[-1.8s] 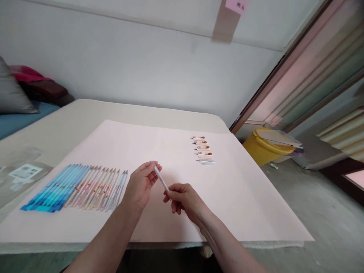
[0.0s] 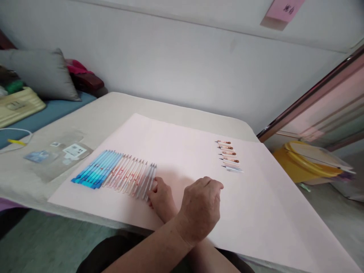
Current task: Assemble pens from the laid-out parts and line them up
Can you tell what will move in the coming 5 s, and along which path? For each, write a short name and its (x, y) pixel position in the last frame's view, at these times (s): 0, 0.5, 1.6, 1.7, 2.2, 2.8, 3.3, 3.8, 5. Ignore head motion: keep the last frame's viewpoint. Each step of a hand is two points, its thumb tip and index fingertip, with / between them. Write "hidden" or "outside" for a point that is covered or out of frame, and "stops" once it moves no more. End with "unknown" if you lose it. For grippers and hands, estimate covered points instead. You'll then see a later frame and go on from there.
grey front pen barrel: (234, 171) (234, 171) (234, 171) (234, 171) hidden hidden hidden (224, 178) (209, 180)
grey rear pen barrel: (233, 167) (233, 167) (233, 167) (233, 167) hidden hidden (216, 170) (218, 172) (219, 172)
thin pen refill: (230, 168) (230, 168) (230, 168) (230, 168) (230, 167) (230, 167) (214, 172) (217, 177) (203, 175)
left hand: (217, 191)/(225, 190) (216, 191)/(224, 190) (215, 186)/(221, 185) (216, 187)/(221, 186) (216, 188)/(220, 188) (216, 187)/(218, 188) (212, 183)/(215, 183) (206, 178)/(207, 179) (195, 201)/(197, 199)
right hand: (153, 193)/(151, 181) (154, 200)/(153, 193) unknown

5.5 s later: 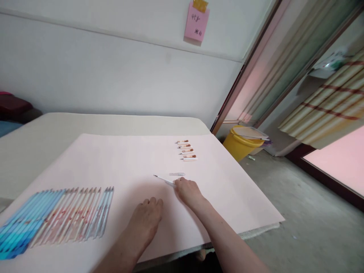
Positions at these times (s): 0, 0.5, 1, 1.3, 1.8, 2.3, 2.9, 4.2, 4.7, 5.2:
grey front pen barrel: (170, 184) (170, 184) (170, 184) (170, 184) (163, 183) (147, 189) (133, 184) (145, 187) (144, 188) (136, 185)
thin pen refill: (166, 180) (165, 180) (165, 180) (166, 180) (164, 180) (164, 179) (152, 188) (150, 190) (151, 191) (145, 187)
left hand: (156, 214)/(160, 209) (155, 213)/(160, 209) (156, 214)/(160, 209) (156, 215)/(160, 209) (159, 189)/(156, 184) (149, 186)/(149, 184) (134, 181)/(133, 182) (148, 183)/(149, 186) (145, 185)/(144, 186) (139, 183)/(137, 183)
right hand: (179, 186)/(177, 186) (180, 186)/(177, 186) (179, 186)/(177, 186) (179, 186)/(177, 186) (170, 189)/(171, 193) (168, 184)/(168, 187) (166, 190)/(164, 192) (160, 192)/(160, 196) (163, 186)/(164, 190) (177, 180)/(175, 181)

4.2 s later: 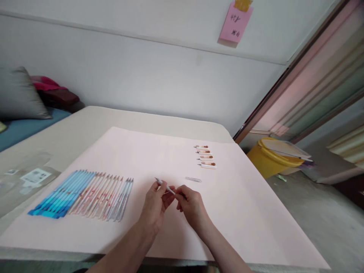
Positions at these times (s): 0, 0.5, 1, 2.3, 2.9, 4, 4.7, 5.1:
grey front pen barrel: (163, 185) (161, 186) (155, 181) (160, 182) (158, 179) stops
grey rear pen barrel: (193, 179) (193, 179) (187, 181) (177, 195) (174, 191) (169, 195) stops
thin pen refill: (171, 190) (170, 191) (165, 185) (169, 189) hidden hidden hidden hidden
left hand: (167, 182)/(167, 185) (163, 184)/(162, 184) (157, 180)/(156, 180) (164, 180)/(163, 182) (162, 177)/(162, 179) (162, 176)/(159, 174) (160, 174)/(158, 172) (160, 174)/(157, 171)
right hand: (177, 193)/(176, 198) (181, 188)/(181, 192) (194, 185)/(191, 185) (182, 198)/(178, 202) (180, 197)/(177, 197) (175, 201)/(175, 210) stops

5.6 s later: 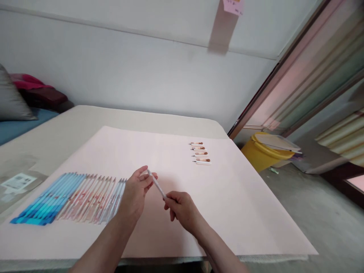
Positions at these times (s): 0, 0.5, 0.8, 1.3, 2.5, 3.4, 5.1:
grey front pen barrel: (152, 176) (153, 175) (153, 176) (155, 176) hidden (126, 191) (127, 190)
grey rear pen barrel: (162, 193) (163, 192) (163, 194) (165, 201) hidden (119, 212) (120, 212)
left hand: (154, 175)/(148, 167) (153, 174)/(148, 166) (154, 176)/(149, 166) (155, 175)/(152, 164) (188, 224)/(192, 226) (189, 228)/(189, 224) unknown

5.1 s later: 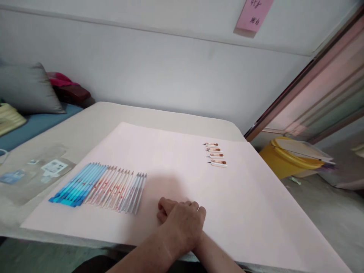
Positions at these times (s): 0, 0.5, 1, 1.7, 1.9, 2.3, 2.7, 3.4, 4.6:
peach front pen barrel: (219, 165) (219, 165) (219, 165) (219, 165) (217, 164) (202, 176) (186, 189) (190, 192) (181, 190)
peach and brown rear pen barrel: (219, 162) (219, 162) (219, 162) (219, 162) (217, 160) (205, 174) (189, 187) (195, 188) (197, 183)
thin pen refill: (216, 163) (216, 163) (216, 163) (216, 163) (214, 162) (203, 173) (187, 186) (189, 187) (188, 184)

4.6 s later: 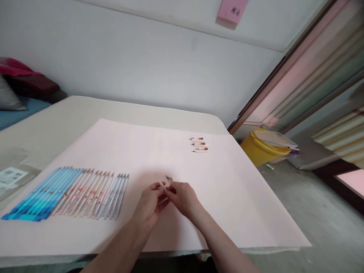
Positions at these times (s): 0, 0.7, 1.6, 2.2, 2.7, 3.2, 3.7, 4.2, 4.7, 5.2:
peach front pen barrel: (164, 188) (146, 174) (142, 171) (156, 179) (153, 177) (155, 179) (155, 179) (156, 179) (156, 177) (147, 171)
thin pen refill: (171, 182) (173, 184) (162, 194) (166, 190) (163, 189) (165, 189) (165, 186) (166, 187) (166, 187) (163, 185)
left hand: (167, 186)/(165, 183) (144, 171)/(144, 168) (139, 168)/(140, 166) (156, 175)/(156, 174) (153, 173)/(152, 174) (158, 174)/(155, 178) (156, 173)/(154, 178) (158, 174)/(158, 177) (158, 173)/(157, 177) (150, 168)/(148, 172)
right hand: (169, 188)/(170, 193) (181, 196)/(175, 191) (173, 202)/(168, 201) (174, 196)/(169, 195) (173, 196)/(167, 196) (173, 193)/(167, 195) (175, 191)/(168, 195) (172, 191)/(169, 199) stops

